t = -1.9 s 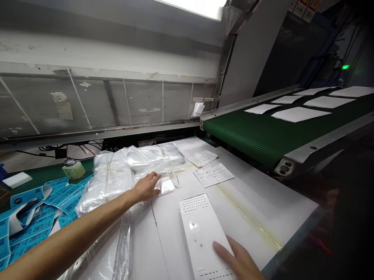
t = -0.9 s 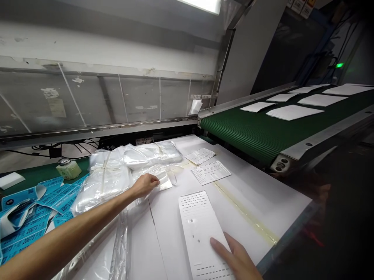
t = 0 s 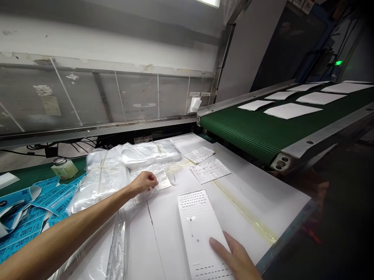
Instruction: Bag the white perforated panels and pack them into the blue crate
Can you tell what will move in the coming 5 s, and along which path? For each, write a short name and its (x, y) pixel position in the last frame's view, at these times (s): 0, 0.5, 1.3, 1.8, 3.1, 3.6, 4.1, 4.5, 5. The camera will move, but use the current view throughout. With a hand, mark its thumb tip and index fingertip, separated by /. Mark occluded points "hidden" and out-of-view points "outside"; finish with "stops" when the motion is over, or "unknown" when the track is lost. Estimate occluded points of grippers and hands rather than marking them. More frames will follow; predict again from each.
white perforated panel pair: (202, 236) (187, 203) (165, 204) (200, 197) (204, 243) (203, 220) (205, 226) (208, 227) (208, 228)
clear plastic bag: (157, 178) (159, 178) (148, 179) (194, 205) (212, 182) (208, 200) (212, 203) (215, 207) (216, 208)
left hand: (160, 183)/(157, 184) (161, 175)/(157, 183) (147, 158)/(146, 162) (189, 200)/(184, 205) (189, 218)/(194, 209) (186, 212)/(183, 199) (184, 219)/(188, 202) (184, 222)/(188, 202) (191, 219)/(199, 208)
right hand: (214, 233)/(207, 228) (195, 200)/(189, 199) (167, 195)/(171, 192) (199, 223)/(199, 214) (230, 260)/(232, 231) (219, 225)/(226, 207) (247, 208)/(241, 205) (245, 211)/(244, 214) (248, 219)/(243, 214)

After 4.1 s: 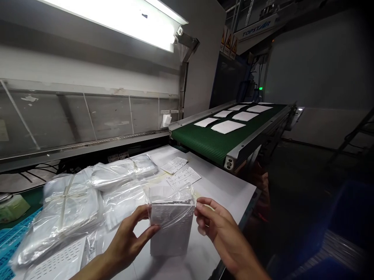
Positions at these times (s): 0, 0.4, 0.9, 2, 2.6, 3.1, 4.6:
white perforated panel pair: (171, 227) (172, 226) (174, 228) (173, 223) (175, 225) (178, 222) (87, 248)
clear plastic bag: (171, 204) (172, 205) (175, 207) (176, 200) (175, 206) (184, 200) (90, 249)
left hand: (155, 226)/(158, 210) (155, 229)/(157, 209) (159, 224)/(166, 212) (166, 210)/(168, 203) (166, 221)/(169, 211) (168, 219)/(171, 204) (41, 238)/(57, 249)
right hand: (200, 203)/(198, 202) (197, 204)/(198, 207) (202, 212)/(200, 209) (201, 208)/(201, 205) (201, 218)/(200, 222) (180, 244)/(179, 228) (94, 258)/(85, 246)

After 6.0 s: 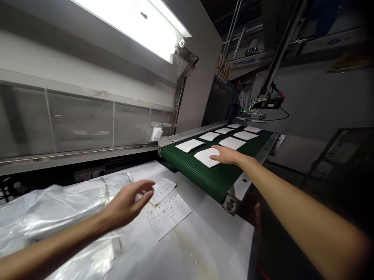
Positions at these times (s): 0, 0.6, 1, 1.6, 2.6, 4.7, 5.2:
white perforated panel: (189, 145) (185, 137) (140, 238) hidden outside hidden outside
white perforated panel: (208, 156) (207, 149) (196, 183) hidden outside hidden outside
left hand: (153, 194)/(157, 185) (183, 137)/(181, 137) (129, 199)/(132, 217) outside unknown

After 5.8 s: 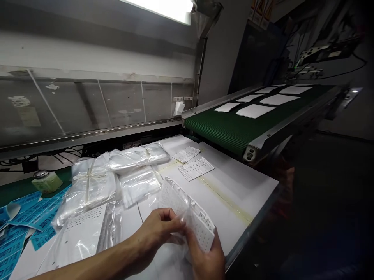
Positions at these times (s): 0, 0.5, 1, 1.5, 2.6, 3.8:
white perforated panel: (190, 211) (203, 214) hidden hidden (177, 219) (182, 231)
white perforated panel: (188, 214) (202, 216) hidden hidden (177, 222) (183, 235)
clear plastic bag: (175, 207) (191, 212) (202, 203) (197, 201) (187, 202) (180, 218)
left hand: (184, 220)/(179, 228) (181, 213)/(181, 207) (195, 189)/(195, 188) (188, 190)/(190, 184) (172, 213)/(174, 196) (170, 239)/(165, 212)
right hand: (189, 225)/(197, 220) (209, 211)/(210, 204) unknown

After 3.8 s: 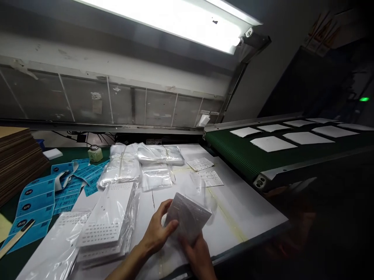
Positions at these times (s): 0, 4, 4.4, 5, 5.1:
white perforated panel: (187, 220) hidden (107, 215) stops
clear plastic bag: (189, 206) hidden (109, 216) stops
white perforated panel: (272, 144) hidden (206, 220) (195, 228) (194, 217)
white perforated panel: (245, 131) hidden hidden (189, 200) (188, 197)

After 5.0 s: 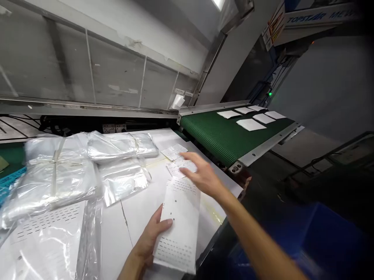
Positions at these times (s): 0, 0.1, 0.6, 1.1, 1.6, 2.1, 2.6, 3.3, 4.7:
white perforated panel: (177, 227) (174, 217) (178, 215) (180, 227) (181, 228) (181, 225) (181, 222) stops
white perforated panel: (179, 222) (176, 214) (178, 218) (181, 226) (182, 227) (183, 225) (182, 221) stops
left hand: (173, 221)/(175, 202) (174, 217)/(171, 197) (180, 229)/(170, 207) (169, 213)/(165, 202) (146, 184)/(141, 180) (143, 191)/(142, 186) (140, 194)/(140, 188) (141, 179)/(137, 186) (142, 185)/(138, 185)
right hand: (184, 181)/(178, 172) (195, 183)/(194, 171) (182, 225)/(188, 202) (186, 229)/(185, 214) (192, 223)/(188, 210) (191, 223)/(190, 209) (189, 220)/(188, 209) stops

